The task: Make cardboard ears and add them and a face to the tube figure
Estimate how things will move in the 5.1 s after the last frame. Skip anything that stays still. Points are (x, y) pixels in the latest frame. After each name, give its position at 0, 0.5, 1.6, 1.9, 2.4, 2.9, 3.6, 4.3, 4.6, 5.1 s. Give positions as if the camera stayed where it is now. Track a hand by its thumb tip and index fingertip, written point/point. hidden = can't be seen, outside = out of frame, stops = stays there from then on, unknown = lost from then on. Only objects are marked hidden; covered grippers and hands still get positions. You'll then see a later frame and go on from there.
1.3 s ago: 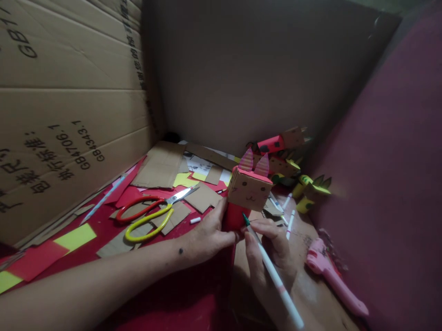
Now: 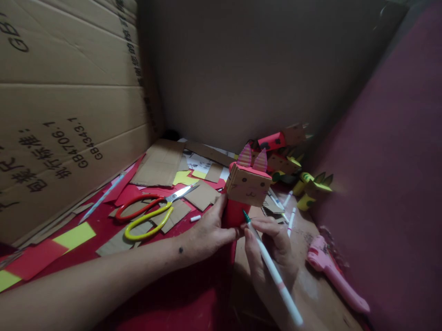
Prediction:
right hand: (249, 234)/(253, 228) (248, 234)/(252, 228) (248, 236)/(252, 228) (247, 235)/(251, 227) (248, 235)/(251, 228) (246, 235)/(251, 229) (245, 235)/(249, 228) (242, 235)/(244, 227) (242, 234)/(242, 229) (242, 236)/(242, 234)

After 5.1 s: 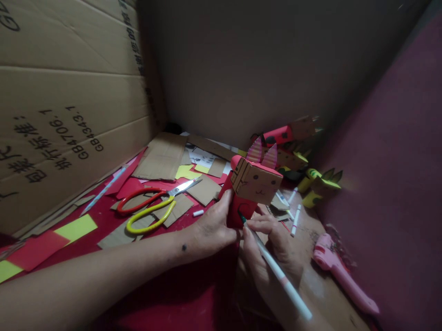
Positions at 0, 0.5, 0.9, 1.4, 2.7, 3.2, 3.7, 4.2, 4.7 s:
white marker with green tip: (275, 265) (279, 269) (280, 271) (282, 271) (296, 262) (293, 261) (293, 259) (294, 259) (297, 253)
right hand: (247, 233)/(247, 230) (248, 235)/(248, 234) (250, 232)/(250, 236) (251, 236)/(251, 236) (265, 226)/(266, 228) (262, 225)/(264, 225) (263, 224)/(263, 225) (264, 221)/(266, 224) (268, 217)/(270, 221)

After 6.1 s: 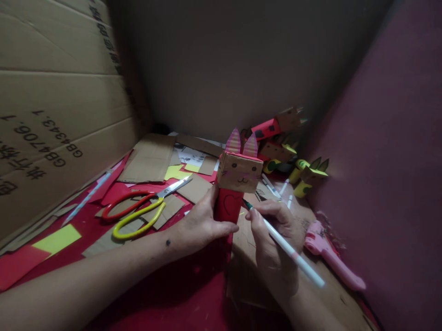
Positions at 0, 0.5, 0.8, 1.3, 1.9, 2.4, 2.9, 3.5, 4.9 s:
white marker with green tip: (283, 243) (284, 245) (284, 246) (284, 247) (282, 253) (276, 260) (279, 261) (287, 242) (287, 247)
right hand: (253, 209)/(253, 216) (252, 213)/(255, 222) (252, 216)/(255, 221) (251, 218)/(255, 225) (249, 221)/(253, 229) (245, 226)/(246, 235) (247, 226)/(249, 234) (257, 211)/(259, 214) (256, 215)/(259, 225)

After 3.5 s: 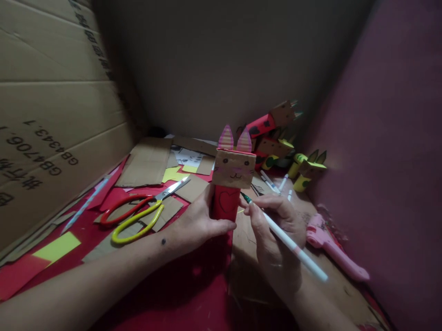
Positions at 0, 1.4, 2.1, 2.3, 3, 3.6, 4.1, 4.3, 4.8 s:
right hand: (253, 206)/(254, 210) (252, 211)/(255, 221) (252, 209)/(254, 215) (252, 209)/(254, 218) (251, 216)/(253, 224) (253, 211)/(257, 220) (252, 209)/(254, 214) stops

